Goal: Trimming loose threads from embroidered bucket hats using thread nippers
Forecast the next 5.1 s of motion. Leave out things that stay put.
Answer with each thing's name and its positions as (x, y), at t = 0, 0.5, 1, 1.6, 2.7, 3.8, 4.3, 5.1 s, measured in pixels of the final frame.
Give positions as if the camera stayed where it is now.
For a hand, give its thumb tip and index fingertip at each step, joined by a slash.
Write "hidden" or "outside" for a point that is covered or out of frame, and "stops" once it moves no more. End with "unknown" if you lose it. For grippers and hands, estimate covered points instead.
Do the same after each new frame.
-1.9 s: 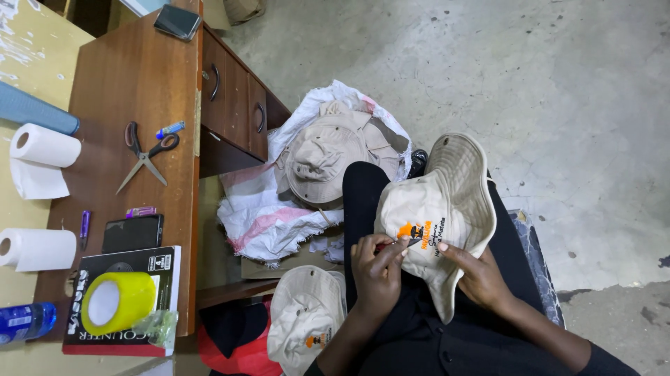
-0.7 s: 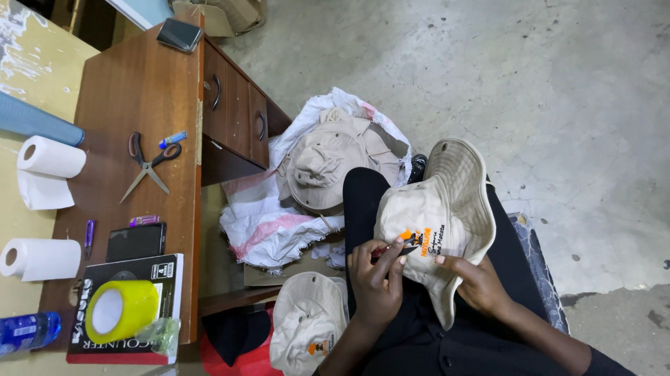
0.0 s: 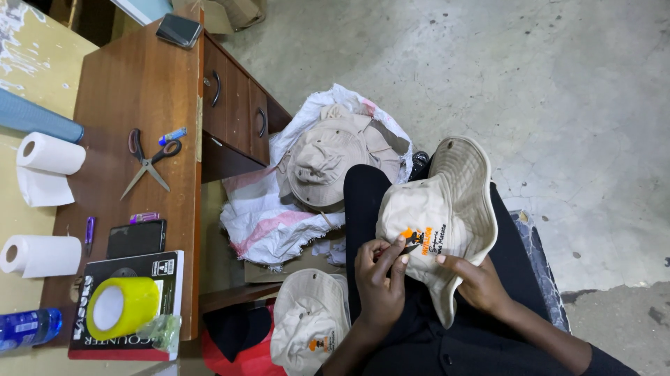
right hand: (438, 261)/(431, 245) (437, 262)/(430, 244) (438, 263)/(431, 246) (440, 259)/(428, 240) (449, 250)/(435, 227) (440, 254)/(434, 245) (443, 256)/(432, 234) (440, 260)/(430, 236)

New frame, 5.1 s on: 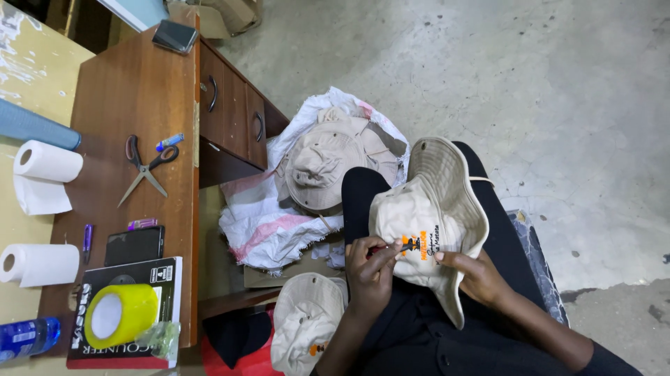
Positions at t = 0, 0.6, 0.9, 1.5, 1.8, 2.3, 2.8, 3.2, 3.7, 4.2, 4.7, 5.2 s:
small thread nippers: (396, 249) (411, 257) (410, 261) (415, 263) (386, 251) (419, 263) (419, 260) (422, 260) (414, 256) (418, 262) (408, 260) (411, 259)
left hand: (395, 251)/(401, 241) (407, 264)/(406, 244) (410, 265)/(406, 245) (417, 270)/(411, 247) (390, 258)/(385, 239) (423, 268)/(417, 245) (421, 269)/(417, 244) (426, 269)/(418, 245) (416, 266)/(412, 244) (419, 268)/(416, 245) (410, 265)/(406, 245) (413, 266)/(408, 244)
right hand: (436, 257)/(427, 233) (440, 238)/(428, 220) (441, 238)/(430, 224) (438, 238)/(427, 226) (443, 238)/(434, 220) (443, 239)/(434, 221) (442, 237)/(434, 225) (443, 239)/(436, 225) (444, 242)/(436, 224) stops

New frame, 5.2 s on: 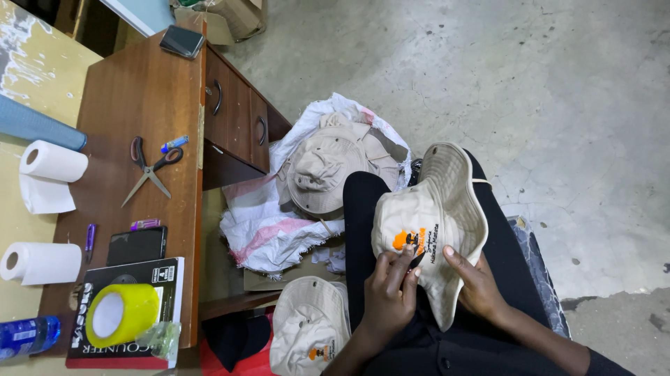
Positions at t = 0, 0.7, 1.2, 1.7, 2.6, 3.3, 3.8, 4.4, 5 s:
small thread nippers: (414, 263) (388, 258) (403, 258) (405, 256) (401, 259) stops
left hand: (415, 270)/(411, 248) (392, 264)/(385, 246) (403, 265)/(399, 249) (402, 263)/(402, 248) (398, 267)/(396, 246) (401, 265)/(402, 245) (400, 262)/(400, 246) (398, 258)/(400, 246) (400, 264)/(398, 244)
right hand: (445, 250)/(435, 230) (456, 251)/(436, 235) (452, 260)/(427, 248) (452, 260)/(429, 249) (455, 260)/(432, 257) (457, 251)/(430, 244) (461, 249)/(436, 239) (458, 251)/(432, 243) (461, 247)/(434, 236)

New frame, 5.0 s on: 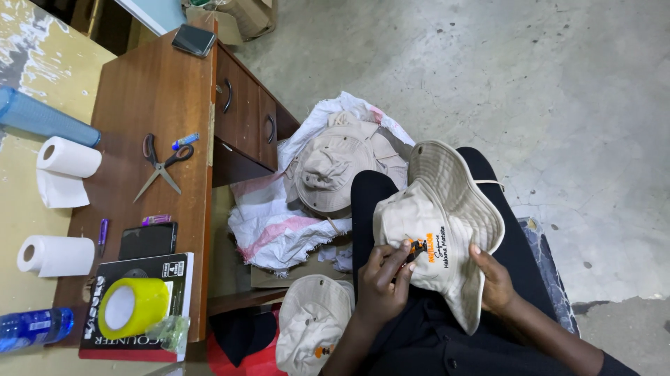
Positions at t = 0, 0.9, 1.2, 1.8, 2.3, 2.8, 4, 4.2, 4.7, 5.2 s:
left hand: (408, 263)/(407, 242) (408, 259)/(404, 244) (408, 257)/(408, 243) (410, 264)/(414, 244) (415, 266)/(419, 248) (415, 270)/(420, 251) (410, 270)/(419, 251) (412, 268)/(419, 248) (408, 268)/(412, 249) (412, 268)/(417, 248)
right hand: (471, 247)/(443, 236) (469, 250)/(443, 240) (468, 250)/(441, 240) (464, 243)/(436, 242) (466, 243)/(437, 242) (466, 244)/(438, 240) (461, 246)/(434, 242) (456, 249)/(431, 243) (458, 248)/(434, 235) (456, 250)/(431, 241)

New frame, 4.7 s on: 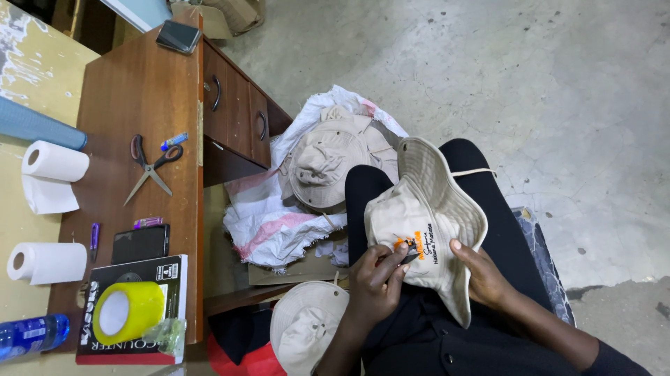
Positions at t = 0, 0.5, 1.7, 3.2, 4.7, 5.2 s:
small thread nippers: (407, 259) (409, 259) (407, 261) (398, 257) (384, 258) (368, 244)
left hand: (400, 265)/(403, 246) (404, 266)/(409, 246) (402, 264)/(405, 245) (401, 261)/(405, 245) (399, 264)/(389, 237) (377, 244)/(381, 238)
right hand: (451, 244)/(426, 231) (448, 245)/(424, 236) (450, 248)/(424, 234) (448, 248)/(423, 237) (444, 252)/(421, 244) (439, 248)/(432, 229)

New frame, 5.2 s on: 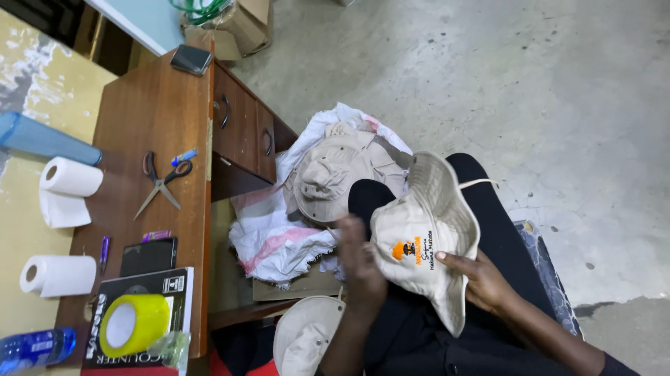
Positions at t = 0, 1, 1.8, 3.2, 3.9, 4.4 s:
beige embroidered bucket hat: (427, 238) (440, 226) (440, 226) (437, 227) (425, 228) (426, 228)
small thread nippers: (368, 254) (419, 258) (421, 256) (412, 256) stops
left hand: (377, 254)/(381, 248) (415, 267)/(413, 243) (414, 264)/(414, 239) stops
right hand: (439, 259)/(432, 240) (437, 265)/(434, 246) (436, 266)/(432, 249) (438, 270)/(432, 260) (442, 257)/(432, 235) (441, 254)/(434, 227)

